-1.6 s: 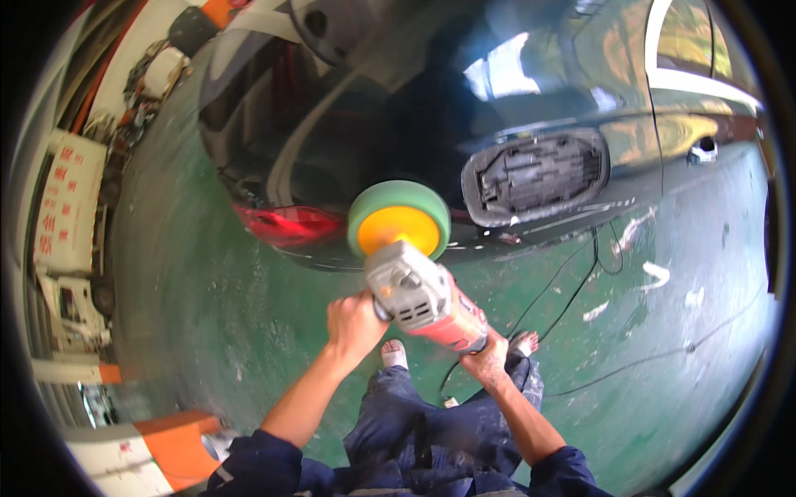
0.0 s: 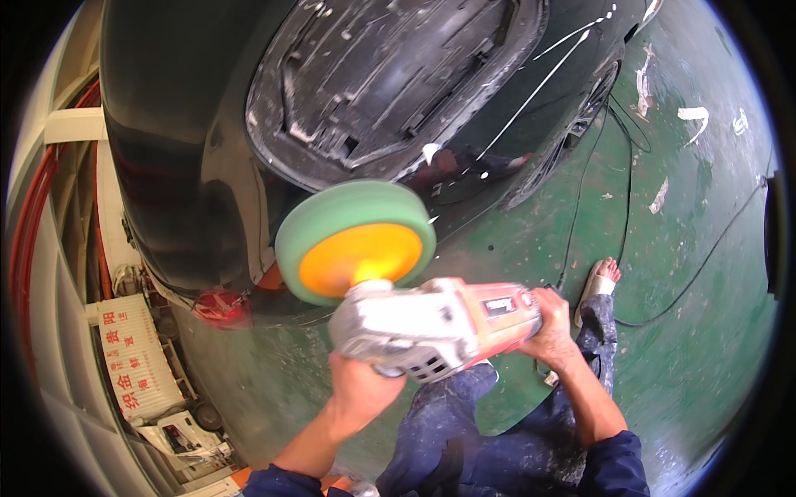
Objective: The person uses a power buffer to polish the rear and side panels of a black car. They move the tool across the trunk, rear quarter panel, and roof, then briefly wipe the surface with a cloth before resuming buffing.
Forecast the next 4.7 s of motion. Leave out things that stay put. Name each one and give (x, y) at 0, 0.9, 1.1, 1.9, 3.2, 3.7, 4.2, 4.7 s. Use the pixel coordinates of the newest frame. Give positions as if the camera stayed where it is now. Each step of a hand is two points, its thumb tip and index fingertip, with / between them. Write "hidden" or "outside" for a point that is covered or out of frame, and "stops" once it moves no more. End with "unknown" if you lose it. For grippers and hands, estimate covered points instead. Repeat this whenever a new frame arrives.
red and silver power buffer with green pad: (404, 311) (564, 168) (523, 216) (617, 57) (655, 68) (511, 200) (586, 80) (628, 67)
left hand: (413, 348)/(408, 321) (573, 247)/(556, 234) (543, 277)/(528, 264) (673, 122)/(656, 126) (685, 77)/(685, 92) (541, 274)/(539, 270) (639, 113)/(634, 126) (653, 68)/(652, 80)
right hand: (504, 330)/(521, 308) (595, 245)/(596, 221) (581, 245)/(570, 229) (623, 177)/(621, 159) (621, 186)/(621, 168) (496, 287)/(498, 266) (577, 193)/(575, 181) (600, 139)/(597, 131)

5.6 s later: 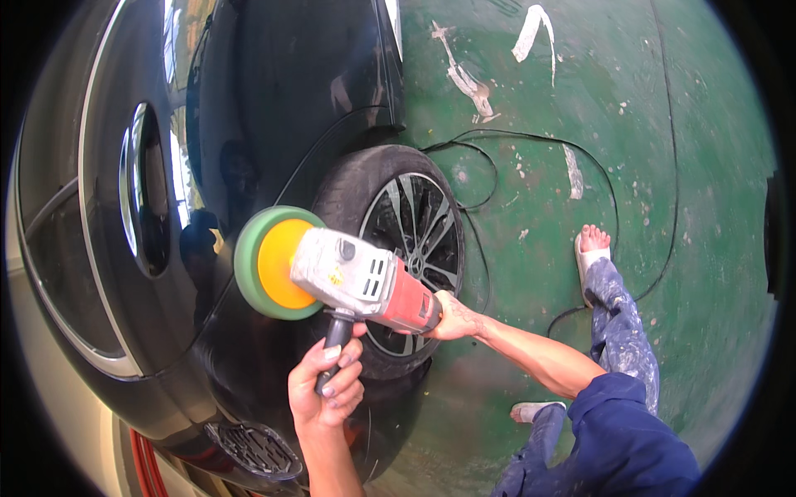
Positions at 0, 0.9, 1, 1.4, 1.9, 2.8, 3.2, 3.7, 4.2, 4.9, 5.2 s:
red and silver power buffer with green pad: (342, 273) (383, 182) (406, 153) (421, 151) (367, 202) (337, 235) (358, 395) (359, 341) (331, 382) (253, 297) (309, 376)
left hand: (327, 351)/(359, 331) (370, 185)/(395, 188) (392, 134)/(410, 142) (415, 110)/(411, 112) (368, 196)/(400, 194) (296, 309)/(348, 282) (352, 472)/(378, 451) (348, 429)/(373, 414) (321, 470)/(347, 453) (241, 417)/(263, 406) (303, 472)/(323, 456)
right hand: (420, 334)/(413, 321) (426, 284)/(425, 277) (428, 259)/(428, 253) (429, 246)/(428, 243) (409, 312)/(404, 297) (409, 323)/(404, 306) (450, 402)/(444, 394) (462, 364)/(458, 355) (441, 391)/(433, 383) (411, 332)/(414, 305) (446, 369)/(438, 359)

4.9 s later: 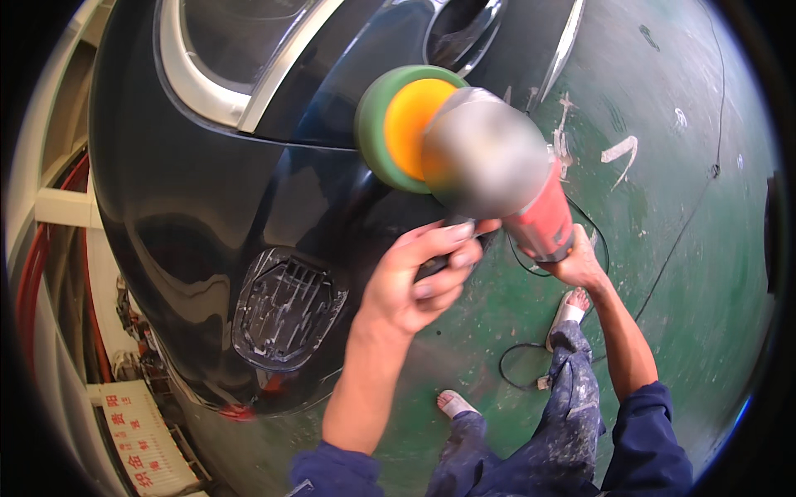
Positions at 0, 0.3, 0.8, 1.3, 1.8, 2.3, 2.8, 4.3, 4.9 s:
red and silver power buffer with green pad: (479, 159) (421, 252) (449, 258) (439, 312) (375, 398) (491, 283) (371, 405) (358, 414) (413, 374)
left hand: (450, 236)/(485, 234) (407, 340)/(436, 325) (453, 343)/(469, 327) (428, 383)/(425, 367) (376, 430)/(374, 417) (451, 362)/(448, 350) (358, 431)/(354, 424) (357, 429)/(355, 419) (395, 411)/(390, 401)
right hand: (529, 256)/(536, 241) (510, 304)/(506, 294) (520, 291)/(513, 276) (483, 327)/(476, 314) (426, 399)/(426, 377) (501, 326)/(502, 307) (406, 380)/(404, 382) (411, 403)/(408, 382) (449, 372)/(455, 355)

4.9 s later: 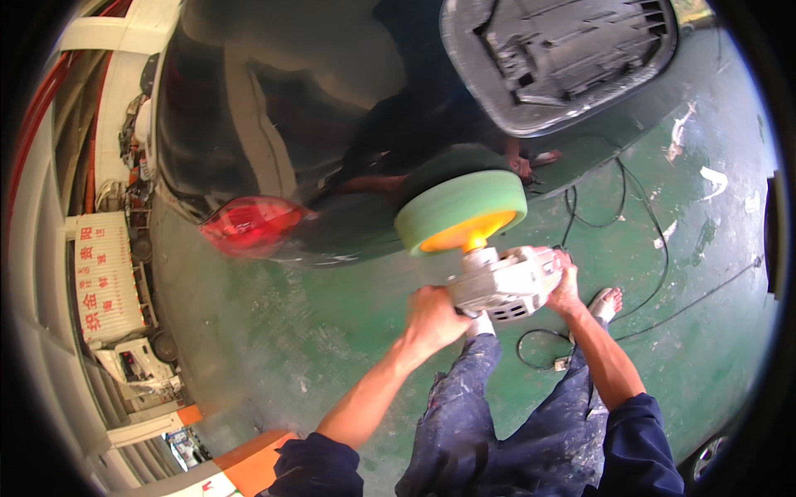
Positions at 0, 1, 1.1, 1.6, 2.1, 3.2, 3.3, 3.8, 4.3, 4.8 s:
red and silver power buffer with green pad: (495, 267) (480, 268) (446, 280) (398, 283) (380, 291) (432, 266) (400, 281) (461, 247) (603, 143) (626, 131)
left hand: (470, 310)/(467, 292) (455, 311)/(448, 301) (432, 314)/(427, 298) (391, 322)/(376, 275) (385, 321)/(381, 293) (439, 312)/(447, 280) (401, 323)/(406, 292) (461, 306)/(464, 288) (629, 227)/(634, 221) (645, 203)/(637, 201)
right hand: (524, 283)/(535, 265) (522, 304)/(533, 279) (504, 309)/(513, 286) (501, 346)/(510, 324) (474, 317)/(483, 296) (514, 293)/(520, 269) (494, 299)/(497, 274) (543, 283)/(555, 264) (641, 220)/(642, 190) (623, 220)/(626, 205)

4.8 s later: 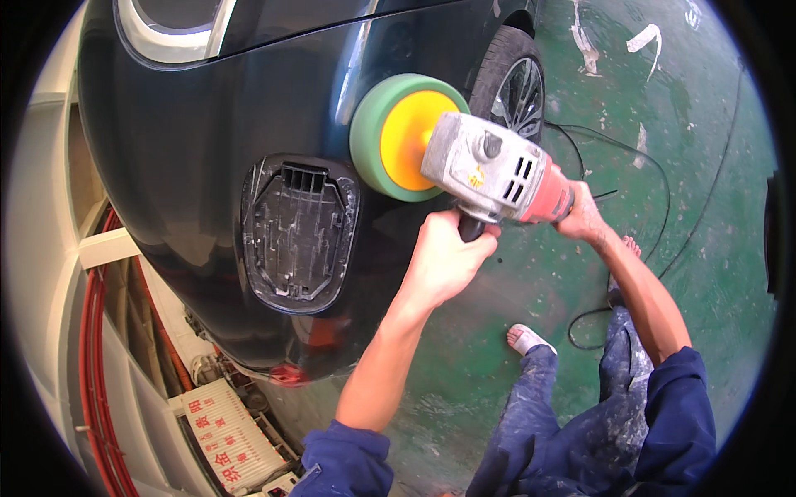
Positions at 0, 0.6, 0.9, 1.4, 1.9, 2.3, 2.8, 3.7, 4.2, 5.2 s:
red and silver power buffer with green pad: (470, 162) (441, 280) (464, 221) (513, 72) (495, 163) (481, 226) (451, 289) (469, 122) (459, 154) (477, 232)
left hand: (488, 241)/(488, 239) (463, 336)/(460, 334) (493, 289)/(494, 284) (533, 123)/(549, 124) (500, 246)/(512, 237) (481, 311)/(490, 299) (448, 363)/(455, 350) (480, 217)/(494, 201) (472, 242)/(485, 225) (466, 323)/(473, 310)
right hand: (544, 215)/(540, 198) (512, 290)/(503, 261) (540, 254)/(531, 233) (561, 178)/(557, 160) (517, 248)/(519, 228) (499, 288)/(501, 267) (477, 331)/(475, 313) (557, 193)/(555, 179) (555, 205)/(547, 195) (512, 281)/(511, 264)

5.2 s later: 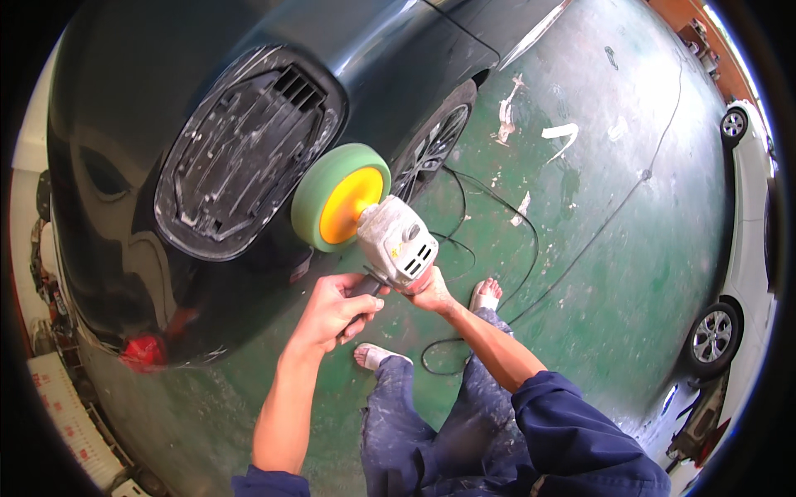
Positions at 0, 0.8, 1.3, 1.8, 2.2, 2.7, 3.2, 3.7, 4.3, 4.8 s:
red and silver power buffer with green pad: (383, 230) (306, 322) (412, 234) (286, 370) (326, 332) (254, 355) (335, 275) (247, 341) (285, 308) (256, 341)
left hand: (378, 306)/(382, 296) (312, 377)/(311, 368) (390, 302)/(388, 301) (281, 399)/(273, 390) (310, 366)/(305, 363) (259, 371)/(249, 372) (306, 327)/(305, 325) (251, 366)/(246, 371) (279, 350)/(272, 350) (258, 359)/(251, 361)
right hand: (395, 289)/(395, 273) (348, 327)/(342, 315) (392, 291)/(393, 269) (320, 354)/(326, 347) (364, 325)/(361, 316) (312, 344)/(310, 332) (353, 310)/(349, 306) (310, 343)/(306, 333) (334, 327)/(329, 322) (315, 333)/(311, 325)

